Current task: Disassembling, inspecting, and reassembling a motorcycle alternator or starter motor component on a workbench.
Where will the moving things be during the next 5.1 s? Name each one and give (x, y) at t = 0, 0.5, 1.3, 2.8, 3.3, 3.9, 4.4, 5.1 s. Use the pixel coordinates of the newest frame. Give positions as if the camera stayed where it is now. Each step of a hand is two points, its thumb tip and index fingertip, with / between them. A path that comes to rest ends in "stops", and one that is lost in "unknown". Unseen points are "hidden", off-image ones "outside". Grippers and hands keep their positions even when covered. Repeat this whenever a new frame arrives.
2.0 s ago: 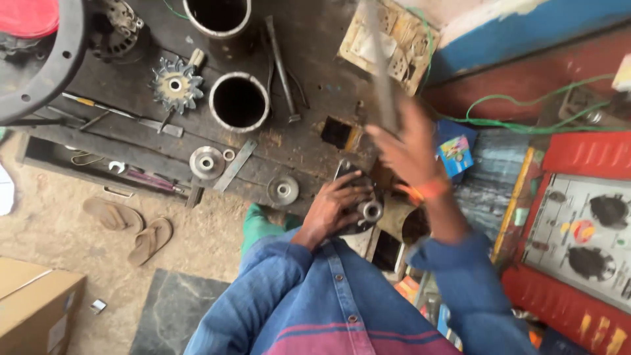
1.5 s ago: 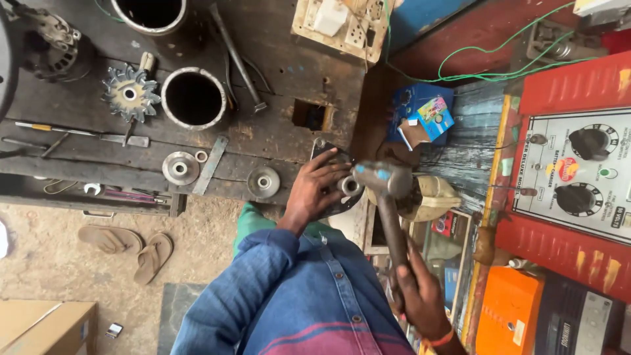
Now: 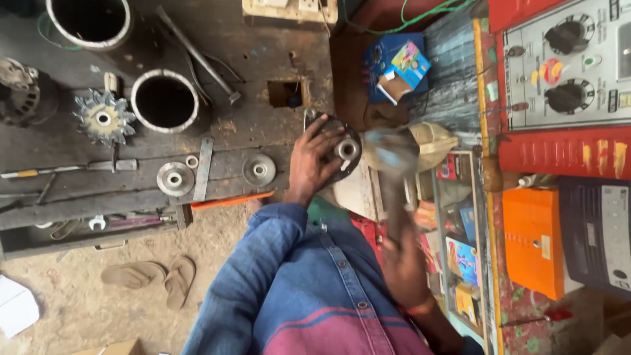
steel hammer: (394, 185) (401, 184) (371, 170) (375, 163) (362, 174) (370, 173) (380, 163) (408, 178)
dark alternator end housing: (333, 148) (334, 147) (329, 143) (328, 144) (321, 152) (325, 141) (330, 144) (335, 144)
short metal socket sleeve: (347, 150) (346, 147) (340, 139) (344, 133) (341, 149) (348, 135) (350, 140) (351, 144)
right hand: (390, 244)/(405, 216) (388, 240)/(402, 211) (386, 231)/(397, 200) (387, 220)/(388, 201) (376, 226)/(378, 206) (378, 232)/(381, 215) (386, 222)/(386, 208) (406, 233)/(393, 235)

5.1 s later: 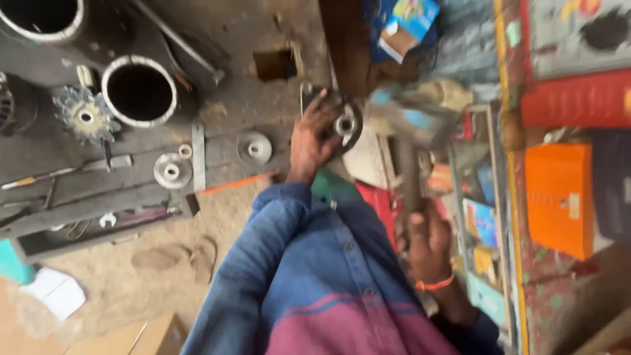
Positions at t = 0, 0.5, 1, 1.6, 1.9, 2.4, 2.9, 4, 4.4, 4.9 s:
steel hammer: (410, 158) (391, 128) (264, 29) (230, 5) stops
dark alternator end housing: (332, 121) (337, 128) (315, 121) (308, 125) (315, 125) (313, 125) (294, 150) (244, 149) (220, 155) (136, 112)
short metal socket sleeve: (344, 125) (346, 127) (300, 122) (264, 122) (243, 38) stops
alternator rotor with shaft: hidden hidden hidden hidden (316, 125) (321, 126) (326, 149) (274, 148) (250, 159) (174, 107)
left hand: (336, 139)/(341, 110) (338, 138)/(342, 112) (318, 122)/(307, 105) (291, 109)/(279, 99) (288, 87)/(251, 79) (318, 125)/(296, 105) (285, 151)/(293, 131) (219, 147)/(239, 136) (195, 155)/(216, 143) (105, 131)/(123, 113)
right hand: (413, 214)/(400, 216) (406, 178)/(400, 186) (294, 46)/(305, 30) (316, 116)/(315, 113) (336, 109)/(329, 110) (333, 141)/(330, 112) (363, 144)/(343, 109) (251, 157)/(241, 112) (280, 107)/(288, 127) (170, 184)/(191, 124)

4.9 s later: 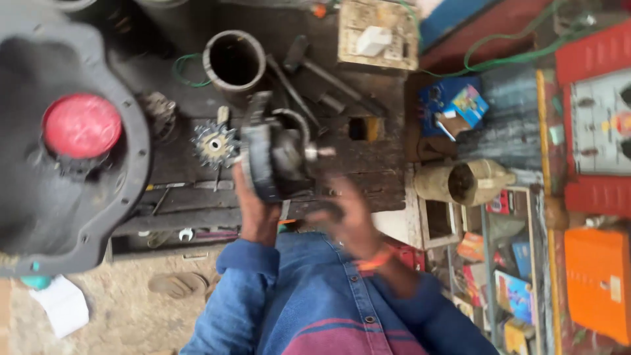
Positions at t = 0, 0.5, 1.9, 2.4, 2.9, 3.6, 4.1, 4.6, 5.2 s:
dark alternator end housing: (260, 153) (258, 184) (291, 140) (291, 140) (285, 139) (286, 140) (284, 144) (282, 143) (275, 144)
alternator rotor with shaft: (289, 154) (290, 173) (301, 139) (301, 139) (292, 138) (290, 138) (286, 142) (283, 140) (275, 141)
left hand: (241, 165)/(256, 153) (256, 183)/(251, 145) (272, 194)/(260, 179) (263, 163)/(244, 148) (243, 112)/(256, 112) (239, 127)/(255, 122) (238, 140)/(250, 133) (239, 143)/(248, 137) (242, 150)/(236, 131)
right hand: (314, 218)/(328, 173) (283, 217)/(308, 177) (332, 195)/(339, 172) (331, 188)/(336, 164) (308, 153)/(316, 147) (303, 165)/(303, 157) (307, 161)/(306, 151) (306, 159)/(305, 145) (302, 136)/(307, 138)

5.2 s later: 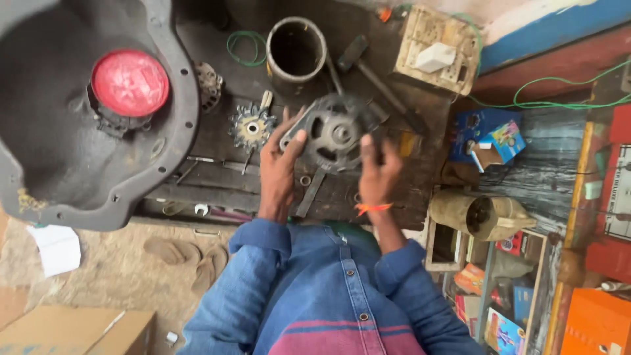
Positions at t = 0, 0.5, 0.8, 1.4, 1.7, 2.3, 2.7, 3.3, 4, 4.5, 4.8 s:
dark alternator end housing: (333, 133) (288, 40) (290, 36) (295, 34) (297, 35) (242, 188) (243, 204) (274, 222) (378, 188) (395, 171) (410, 174)
alternator rotor with shaft: (340, 133) (292, 36) (293, 34) (296, 30) (296, 30) (296, 30) (287, 47) (323, 46) (444, 208) (469, 211) (470, 210)
left hand: (305, 134)/(300, 112) (264, 54)/(252, 36) (265, 46)/(257, 39) (263, 44)/(260, 41) (266, 42)/(265, 35) (211, 188)/(219, 159) (229, 220)/(217, 189) (259, 227)/(259, 213) (358, 183)/(346, 166) (373, 170)/(358, 157) (370, 171)/(353, 158)
right hand: (367, 133)/(366, 135) (319, 25)/(326, 26) (323, 18)/(331, 32) (322, 45)/(325, 42) (323, 48)/(325, 45) (293, 176)/(274, 156) (287, 53)/(291, 30) (364, 43)/(371, 33) (455, 212)/(461, 205) (465, 216)/(473, 210) (466, 214)/(474, 209)

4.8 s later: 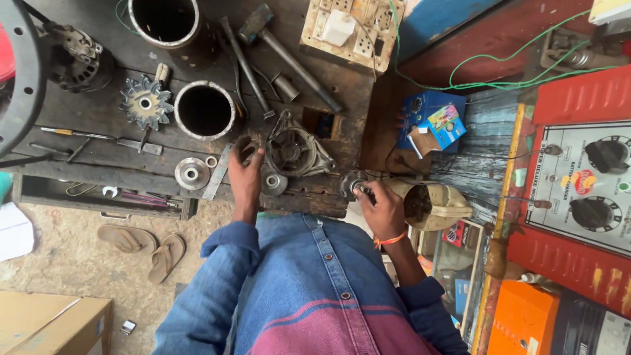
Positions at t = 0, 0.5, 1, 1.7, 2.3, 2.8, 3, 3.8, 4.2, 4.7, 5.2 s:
dark alternator end housing: (294, 151) (294, 151) (294, 151) (294, 151) (294, 151) (294, 151) (288, 147) (306, 167) (319, 175) (329, 174) (325, 176)
alternator rotor with shaft: (356, 186) (337, 207) (319, 228) (311, 232) (322, 181) (324, 177) (316, 176) (326, 186) (334, 199) (341, 202) (341, 204)
left hand: (261, 150)/(245, 138) (326, 238)/(324, 171) (323, 261)/(319, 194) (312, 260)/(311, 200) (316, 199)/(313, 180) (264, 158)/(254, 145) (285, 151)/(272, 146) (304, 200)/(298, 165) (309, 209)/(310, 174) (314, 208)/(317, 174) (315, 203)/(318, 172)
right hand: (356, 191)/(364, 185) (349, 220)/(357, 210) (332, 249)/(341, 207) (350, 244)/(353, 201) (321, 206)/(325, 182) (330, 194)/(334, 166) (322, 187)/(333, 164) (327, 209)/(342, 174) (336, 221)/(351, 188) (342, 227)/(348, 195) (340, 237)/(346, 190)

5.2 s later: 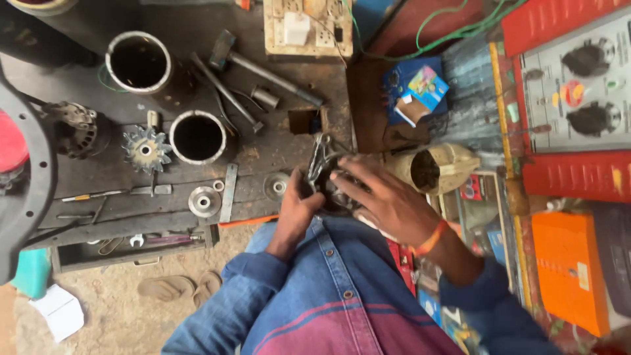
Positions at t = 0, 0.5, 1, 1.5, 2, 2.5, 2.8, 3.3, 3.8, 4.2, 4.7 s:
dark alternator end housing: (321, 168) (317, 168) (321, 175) (326, 180) (330, 183) (331, 178) (342, 171) (296, 178) (286, 184) (296, 187) (297, 180)
alternator rotor with shaft: (342, 186) (333, 187) (343, 188) (333, 200) (335, 200) (344, 197) (366, 187) (322, 199) (314, 199) (324, 195) (325, 191)
left hand: (321, 197)/(316, 168) (316, 195)/(311, 167) (314, 194)/(312, 172) (325, 214)/(310, 162) (331, 205)/(314, 166) (326, 191)/(312, 166) (316, 203)/(312, 165) (279, 179)/(301, 168) (270, 186)/(291, 176) (290, 220)/(301, 170) (295, 221)/(297, 176)
right hand: (348, 215)/(338, 168) (343, 214)/(335, 176) (375, 172)/(381, 148) (347, 211)/(351, 166) (342, 200)/(350, 170) (354, 188)/(348, 167) (387, 173)/(357, 155) (335, 180)/(322, 152) (306, 237)/(302, 174) (318, 224)/(317, 167) (322, 219)/(323, 170)

